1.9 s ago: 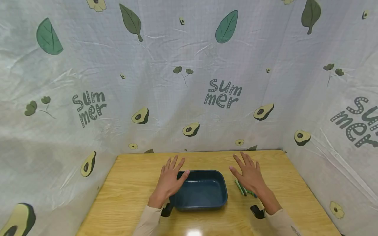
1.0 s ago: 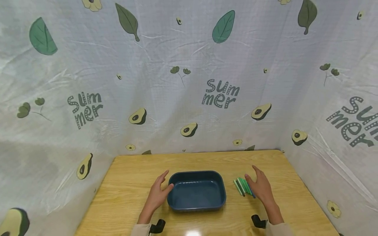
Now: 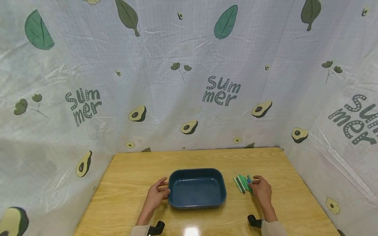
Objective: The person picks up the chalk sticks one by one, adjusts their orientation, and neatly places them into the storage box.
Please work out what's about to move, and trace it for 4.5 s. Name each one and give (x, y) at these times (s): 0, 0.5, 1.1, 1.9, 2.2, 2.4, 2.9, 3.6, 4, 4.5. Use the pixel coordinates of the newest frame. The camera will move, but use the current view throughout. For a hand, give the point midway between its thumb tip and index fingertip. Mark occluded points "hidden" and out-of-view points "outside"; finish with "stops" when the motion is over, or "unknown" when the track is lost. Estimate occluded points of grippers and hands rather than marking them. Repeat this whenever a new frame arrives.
teal green chalk stick: (249, 177) (250, 177) (249, 177) (252, 175) (250, 173) (249, 172) (240, 169) (219, 172) (208, 174) (196, 180)
right hand: (249, 180) (250, 182) (250, 181) (251, 177) (249, 173) (248, 170) (240, 165) (217, 169) (207, 171) (194, 177)

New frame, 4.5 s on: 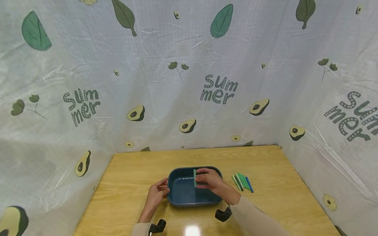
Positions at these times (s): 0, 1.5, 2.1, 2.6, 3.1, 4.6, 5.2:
teal green chalk stick: (195, 178) (175, 190) stops
right hand: (193, 175) (185, 181) (199, 173) (220, 169) (238, 170) (249, 180) (248, 181)

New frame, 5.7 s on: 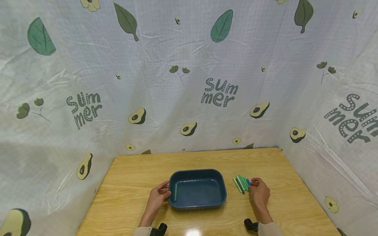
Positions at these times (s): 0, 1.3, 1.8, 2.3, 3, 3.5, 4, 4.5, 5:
blue chalk stick: (249, 183) (250, 182) (250, 178) (243, 173) (231, 172) (221, 170) (208, 169) (197, 173) (189, 182)
right hand: (249, 183) (250, 183) (249, 179) (242, 172) (229, 166) (219, 165) (207, 165) (196, 170) (187, 178)

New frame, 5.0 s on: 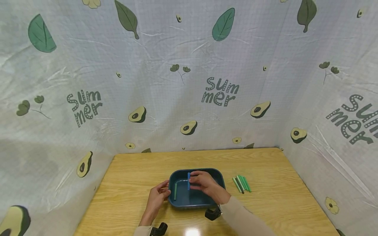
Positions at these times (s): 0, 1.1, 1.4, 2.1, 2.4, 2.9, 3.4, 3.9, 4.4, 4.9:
blue chalk stick: (189, 181) (178, 193) stops
right hand: (187, 178) (184, 186) (187, 180) (204, 170) (213, 168) (229, 168) (242, 173) (248, 177) (248, 181) (248, 182)

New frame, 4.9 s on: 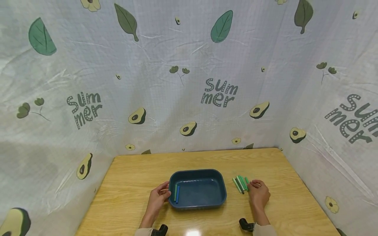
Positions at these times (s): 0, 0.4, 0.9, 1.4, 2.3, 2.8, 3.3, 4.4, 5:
light green chalk stick: (247, 182) (247, 182) (246, 182) (246, 182) (250, 182) (250, 180) (248, 176) (223, 172) (206, 178)
right hand: (248, 183) (248, 184) (247, 183) (246, 183) (251, 184) (249, 179) (247, 174) (222, 169) (204, 175)

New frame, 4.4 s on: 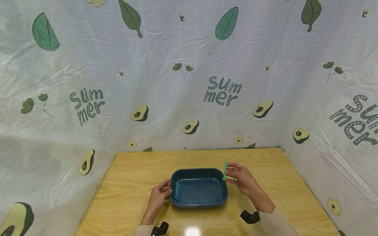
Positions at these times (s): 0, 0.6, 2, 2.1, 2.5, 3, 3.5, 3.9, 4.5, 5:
light green chalk stick: (225, 171) (208, 177) (189, 189) (189, 189) (181, 192) stops
right hand: (224, 168) (206, 174) (187, 187) (187, 187) (190, 182) (201, 173) (217, 171) (229, 174) (241, 176) (246, 178)

